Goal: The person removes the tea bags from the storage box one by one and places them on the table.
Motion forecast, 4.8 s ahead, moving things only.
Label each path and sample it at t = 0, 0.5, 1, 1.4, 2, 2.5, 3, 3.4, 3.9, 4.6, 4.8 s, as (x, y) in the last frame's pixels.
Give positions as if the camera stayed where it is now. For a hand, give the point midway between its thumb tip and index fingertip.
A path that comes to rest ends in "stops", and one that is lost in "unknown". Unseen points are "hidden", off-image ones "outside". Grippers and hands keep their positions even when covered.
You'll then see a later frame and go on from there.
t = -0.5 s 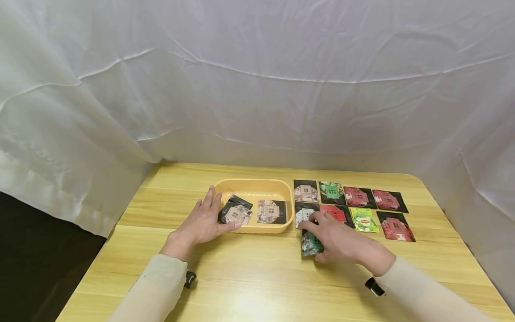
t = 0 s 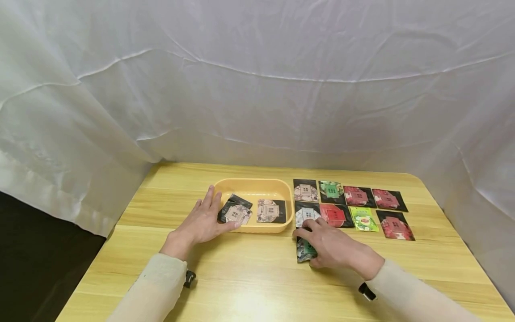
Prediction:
beige and black tea bag: (271, 211) (271, 211) (271, 211) (271, 211) (271, 211) (261, 211) (259, 209) (259, 206) (258, 208) stops
right hand: (302, 247) (303, 248) (303, 240) (294, 212) (266, 207) (270, 221) (265, 216) (262, 208) (259, 205) stops

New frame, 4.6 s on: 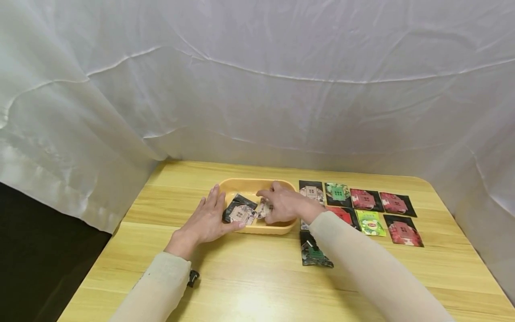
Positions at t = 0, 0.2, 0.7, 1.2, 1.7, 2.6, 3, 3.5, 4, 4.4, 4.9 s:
beige and black tea bag: (264, 209) (264, 212) (264, 214) (264, 211) (265, 208) (324, 227) (350, 247) (346, 254) (344, 252) (345, 253) (350, 247)
right hand: (262, 207) (262, 210) (262, 216) (264, 211) (264, 209) (322, 226) (347, 244) (344, 252) (344, 248) (335, 240) (286, 215)

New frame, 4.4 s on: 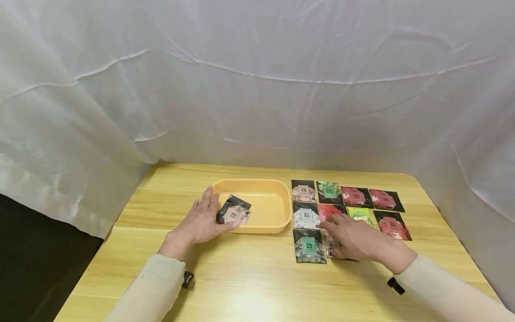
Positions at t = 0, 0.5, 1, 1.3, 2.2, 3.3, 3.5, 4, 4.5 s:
beige and black tea bag: (234, 213) (234, 213) (234, 213) (229, 215) (255, 208) (248, 205) (249, 204) (256, 207) (287, 209)
right hand: (327, 237) (279, 214) (249, 209) (227, 214) (250, 207) (245, 205) (247, 205) (252, 208) (281, 211)

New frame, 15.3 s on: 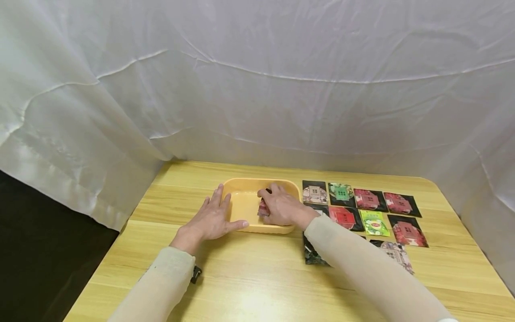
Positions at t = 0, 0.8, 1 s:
red and black tea bag: (264, 207) (275, 197) (287, 196)
right hand: (261, 208) (271, 203) (281, 202)

